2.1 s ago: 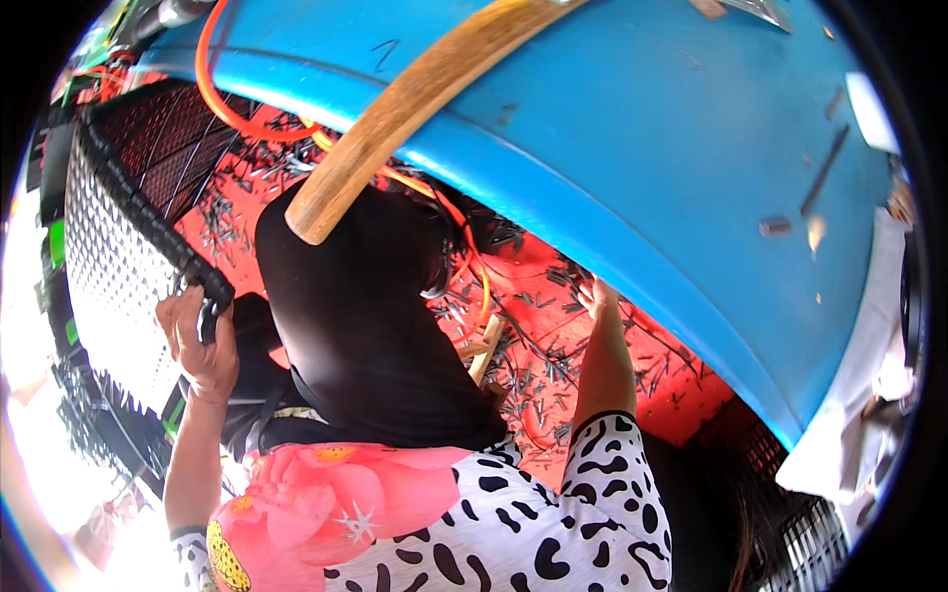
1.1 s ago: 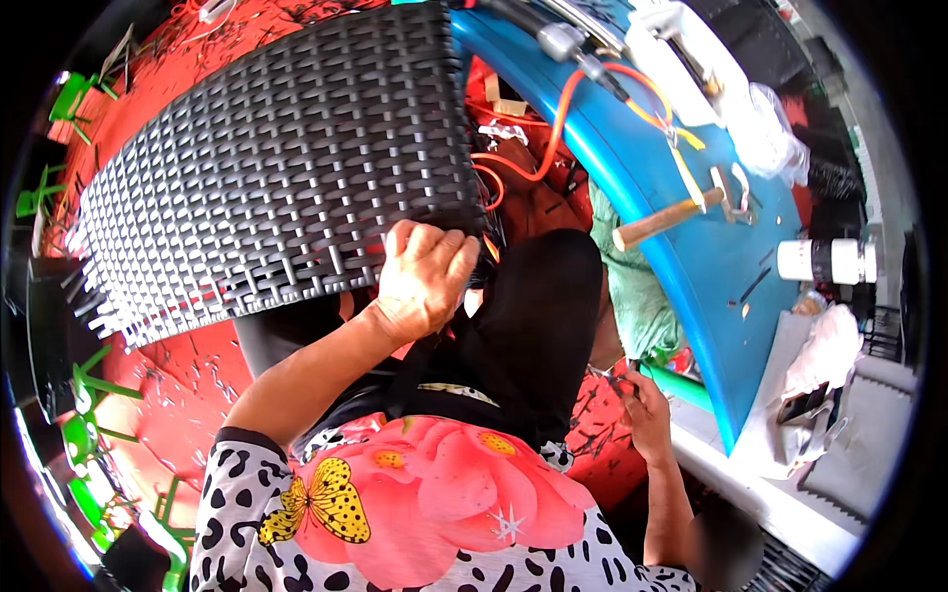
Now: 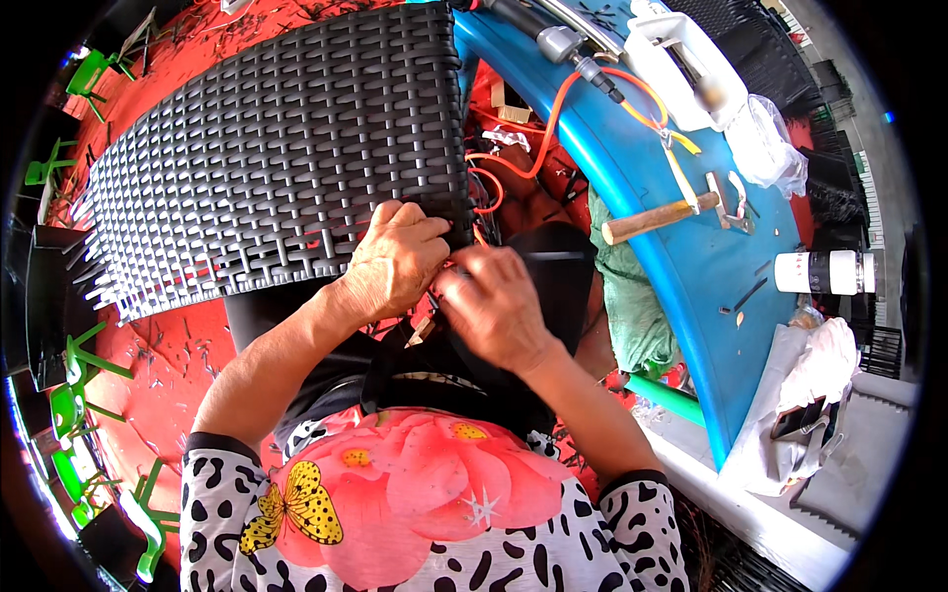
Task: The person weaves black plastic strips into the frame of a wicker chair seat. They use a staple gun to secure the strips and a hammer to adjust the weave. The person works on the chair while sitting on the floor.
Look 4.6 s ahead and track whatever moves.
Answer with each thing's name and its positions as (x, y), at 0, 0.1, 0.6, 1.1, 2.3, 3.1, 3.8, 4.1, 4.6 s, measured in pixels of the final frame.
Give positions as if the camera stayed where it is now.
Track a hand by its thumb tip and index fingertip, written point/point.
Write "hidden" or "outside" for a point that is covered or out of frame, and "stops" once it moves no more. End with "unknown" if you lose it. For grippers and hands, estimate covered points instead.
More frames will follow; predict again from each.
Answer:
black woven wicker chair frame: (289, 160) (291, 158) (285, 161) (285, 161) (285, 161) (296, 167) (297, 189) (299, 191) (302, 201)
long black plastic strip: (474, 266) (484, 257) (519, 321) (383, 325) (453, 312) (413, 317) (377, 293) stops
left hand: (435, 263)/(436, 257) (433, 264)/(432, 260) (364, 277)/(366, 274) (115, 298)/(117, 287) (414, 346)/(418, 342) (417, 282)/(421, 289) (363, 239)/(389, 228) (378, 226)/(393, 224) (387, 233)/(400, 225)
right hand: (450, 299)/(446, 276) (479, 268)/(478, 244) (638, 365)/(642, 356) (615, 353)/(617, 345) (487, 297)/(480, 285) (450, 256)/(446, 258) (473, 228)/(455, 232) (476, 233)/(455, 231) (483, 235)/(458, 227)

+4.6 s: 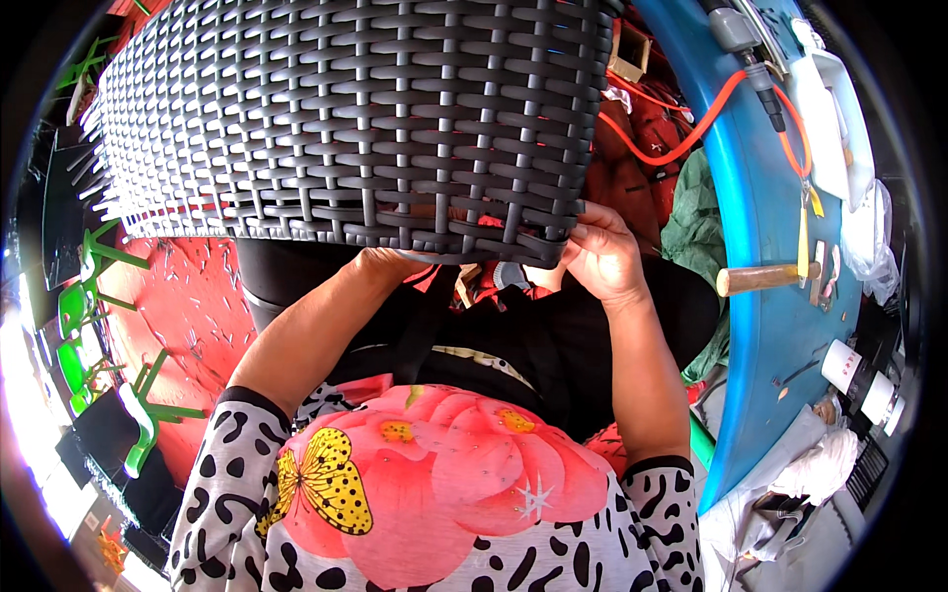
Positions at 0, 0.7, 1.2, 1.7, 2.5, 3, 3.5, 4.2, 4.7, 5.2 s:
black woven wicker chair frame: (355, 121) (364, 129) (362, 130) (361, 127) (370, 133) (380, 146) (381, 143) (375, 137) (377, 140) (375, 147)
left hand: (461, 184)/(476, 170) (464, 219)/(488, 190) (464, 229)/(494, 212) (481, 237)/(489, 220) (439, 218)/(492, 195) (463, 214)/(502, 194) (467, 213)/(501, 193) (481, 217)/(506, 200) (479, 210)/(502, 196) (491, 199)/(512, 185)
right hand: (584, 227)/(556, 206) (558, 262)/(539, 216) (575, 221)/(540, 190) (533, 240)/(519, 196) (571, 250)/(546, 200) (568, 250)/(563, 213) (578, 233)/(584, 223) (579, 222)/(582, 198) (577, 228)/(581, 190) (572, 230)/(576, 191)

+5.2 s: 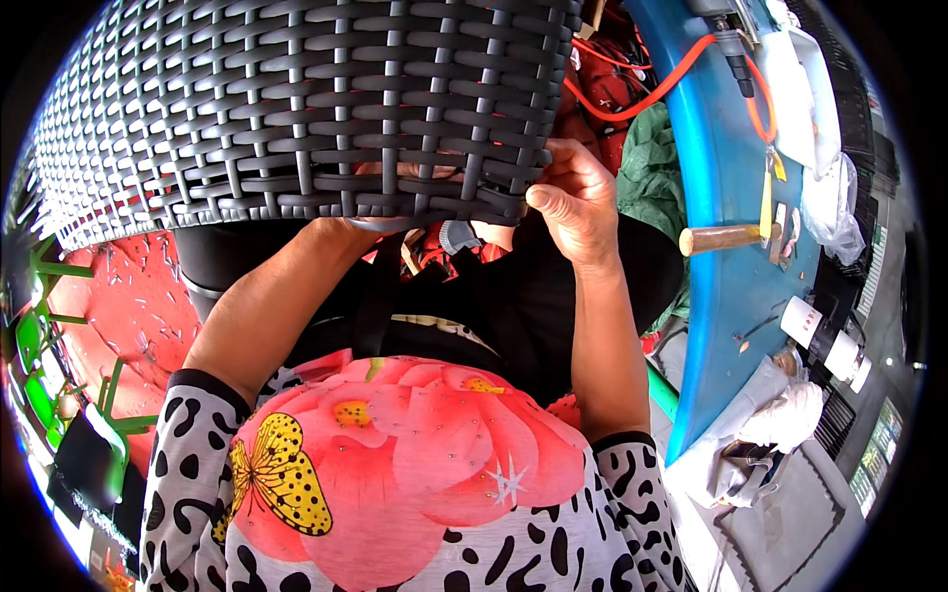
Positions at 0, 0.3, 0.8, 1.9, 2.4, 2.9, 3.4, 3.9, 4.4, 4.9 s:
black woven wicker chair frame: (308, 111) (313, 109) (306, 108) (292, 98) (295, 99) (293, 73) (298, 61) (298, 72) (296, 81) (279, 93)
long black plastic strip: (385, 225) (384, 225) (381, 226) (277, 295) (295, 285) (465, 199) (468, 189) (480, 185) (479, 188) (471, 194)
left hand: (436, 158)/(458, 141) (429, 154)/(454, 147) (419, 156)/(443, 159) (464, 245)/(489, 189) (461, 247)/(470, 177) (447, 182)/(449, 173) (443, 187)/(448, 179) (453, 182)/(452, 179) (451, 188)/(450, 180) (449, 195)/(440, 191)
right hand: (527, 188)/(530, 146) (522, 191)/(527, 153) (519, 187)/(516, 147) (518, 179)/(519, 119) (519, 182)/(517, 120) (499, 185)/(499, 121) (487, 198)/(505, 132) (489, 202)/(509, 144) (495, 190)/(505, 144) (486, 199)/(492, 147)

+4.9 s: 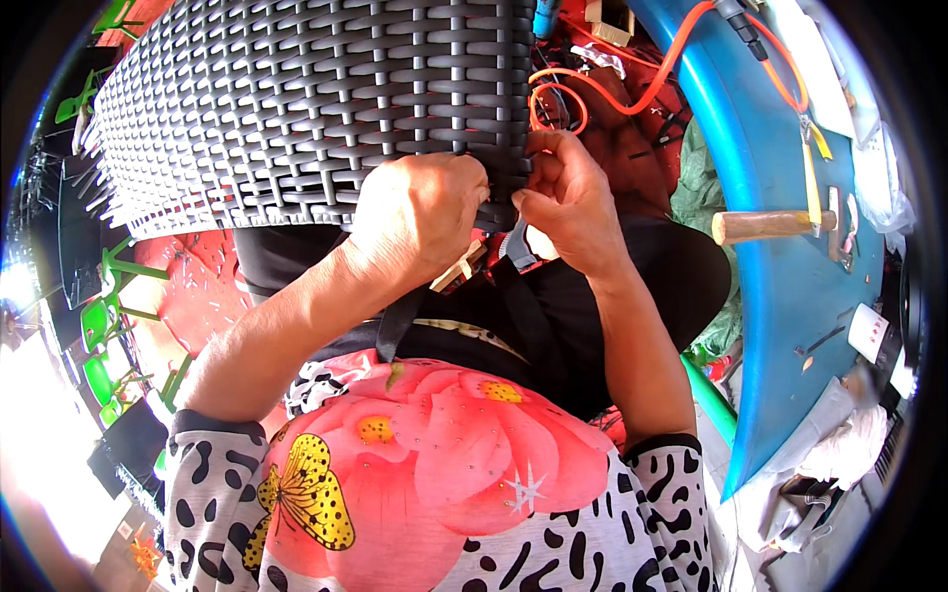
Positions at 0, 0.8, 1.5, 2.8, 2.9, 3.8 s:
black woven wicker chair frame: (318, 111) (296, 88) (278, 56) (267, 102) (269, 103) (280, 111)
long black plastic strip: (499, 192) (343, 227) hidden (357, 227) stops
gray pneumatic staple gun: (732, 12) (732, 12) outside (604, 342) (602, 339) (594, 329)
right hand: (515, 196)/(519, 148) (583, 188)/(597, 148) outside (620, 412)/(618, 313) (622, 405)/(617, 306) (635, 393)/(616, 293)

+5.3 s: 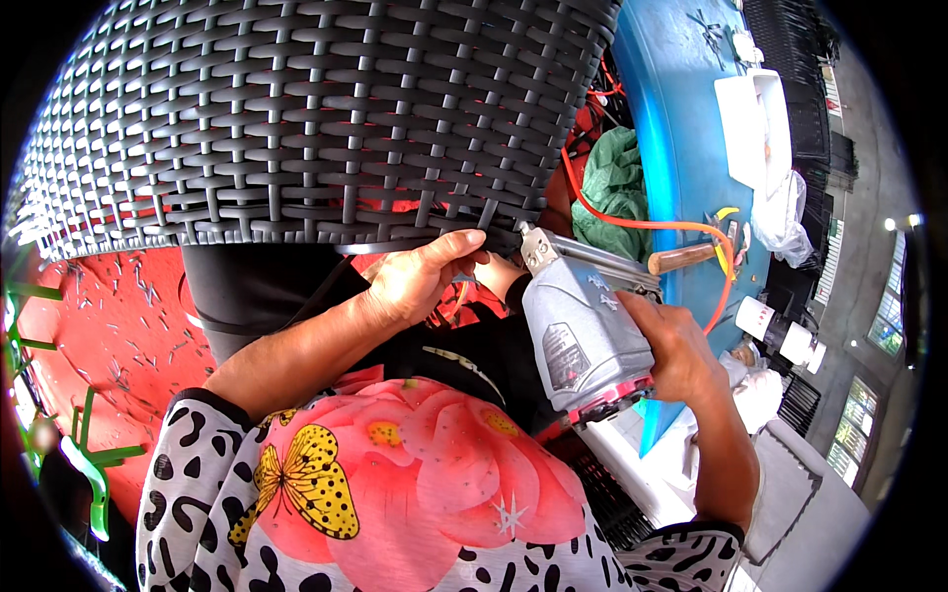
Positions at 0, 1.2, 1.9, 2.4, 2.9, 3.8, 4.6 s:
black woven wicker chair frame: (318, 121) (303, 83) (303, 83) (330, 89) (334, 98) (344, 118) (346, 110)
long black plastic strip: (341, 266) (344, 260) (317, 282) (328, 280) (335, 282) (386, 265) (413, 265)
gray pneumatic staple gun: (592, 326) (741, 89) (684, 62) stops
left hand: (469, 236)/(479, 238) (463, 255)/(472, 255) (428, 270)/(444, 268) (443, 312)/(448, 300) (438, 247)/(457, 250) (446, 276)/(450, 261) (447, 266)/(449, 263)
right hand: (620, 361)/(611, 303) (728, 105)/(754, 96) (617, 103)/(613, 98) (497, 225)/(488, 197) (471, 222)/(460, 202) (475, 235)/(460, 228) (487, 238)/(480, 237)

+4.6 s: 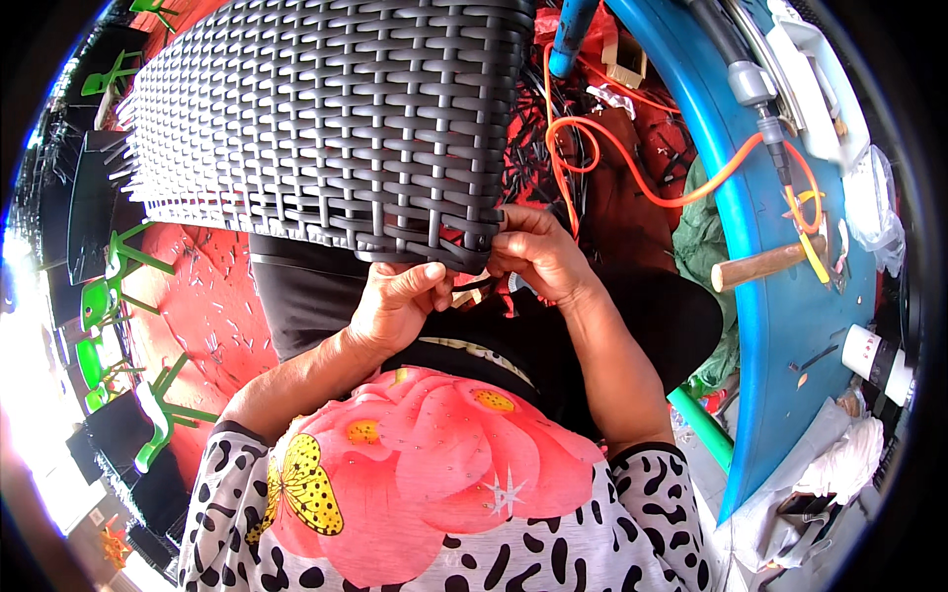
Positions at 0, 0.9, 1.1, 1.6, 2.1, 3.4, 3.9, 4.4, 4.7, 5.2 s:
black woven wicker chair frame: (333, 126) (324, 130) (321, 121) (294, 119) (289, 123) (262, 130) stops
long black plastic strip: (407, 260) (475, 279) (470, 265) (471, 278) (300, 266) (291, 221) (313, 322) (371, 262) (303, 297) (364, 296)
left hand: (434, 261)/(445, 261) (452, 247)/(449, 258) (458, 240)/(459, 259) (435, 294)/(436, 267) (442, 278)/(430, 237) (136, 233)/(146, 231) (280, 317)/(298, 322) (185, 268)/(202, 265) (257, 289)/(281, 296) (276, 295)/(296, 291)
right hand: (497, 240)/(490, 239) (485, 247)/(498, 245) (483, 239)/(499, 240) (504, 225)/(520, 231) (407, 283)/(421, 277) (585, 209)/(586, 210) (354, 355)/(354, 325) (629, 278)/(635, 268) (427, 338)/(415, 274) (591, 292)/(593, 283)

